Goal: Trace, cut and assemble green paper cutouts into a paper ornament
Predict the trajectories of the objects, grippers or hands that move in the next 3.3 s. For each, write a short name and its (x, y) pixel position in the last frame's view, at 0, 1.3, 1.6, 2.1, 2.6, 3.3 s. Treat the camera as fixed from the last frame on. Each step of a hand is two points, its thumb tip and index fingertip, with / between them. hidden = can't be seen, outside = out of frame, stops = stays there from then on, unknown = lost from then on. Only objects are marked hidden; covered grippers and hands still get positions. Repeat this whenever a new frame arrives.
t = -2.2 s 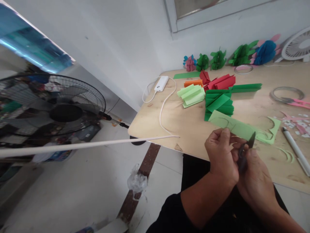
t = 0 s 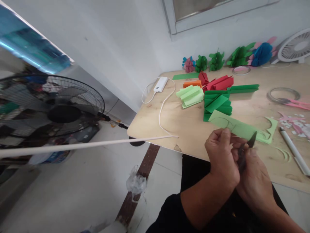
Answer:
right hand: (235, 154)/(238, 157) (250, 149)/(242, 168) (247, 152)/(236, 160) (247, 152)/(238, 163) (248, 153)/(238, 165) (249, 150)/(237, 160)

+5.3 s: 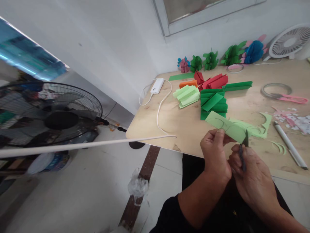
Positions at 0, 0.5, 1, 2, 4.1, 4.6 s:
light green paper strip with traced outlines: (225, 126) (226, 127) (225, 126) (230, 130) (228, 135) (227, 134)
small scissors with blue handles: (244, 149) (244, 150) (244, 148) (264, 137) hidden hidden
left hand: (224, 128)/(224, 136) (225, 130)/(225, 136) (225, 128)/(224, 136) (228, 134)/(227, 138) stops
right hand: (246, 147)/(238, 159) (237, 146)/(243, 164) (233, 146)/(241, 165) (245, 143)/(254, 150) unknown

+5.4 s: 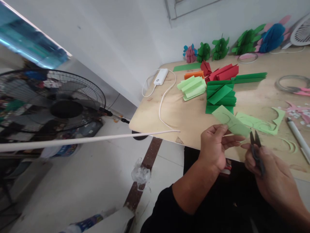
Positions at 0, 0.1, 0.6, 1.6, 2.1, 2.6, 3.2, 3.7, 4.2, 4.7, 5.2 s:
small scissors with blue handles: (257, 151) (256, 152) (254, 150) (257, 144) (258, 144) (258, 144) (257, 145) (257, 146) (257, 147) (255, 146) (254, 146)
right hand: (259, 148)/(247, 151) (257, 148)/(250, 157) (258, 149)/(250, 159) (261, 145)/(257, 162) (262, 145)/(258, 161) (261, 144)/(257, 162) (260, 146)/(258, 165) (261, 147)/(260, 168) (258, 148)/(260, 168) (256, 149)/(250, 156) (255, 149)/(250, 157)

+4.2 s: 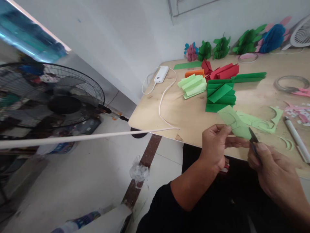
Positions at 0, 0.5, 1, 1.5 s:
right hand: (256, 145)/(258, 164) (255, 146)/(248, 153) (253, 146)/(248, 154) (255, 148)/(252, 159)

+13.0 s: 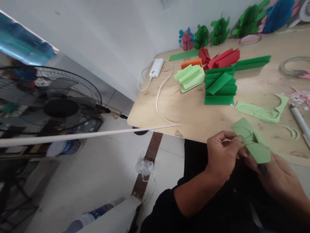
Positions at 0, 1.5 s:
left hand: (244, 136)/(239, 140) (250, 135)/(243, 143)

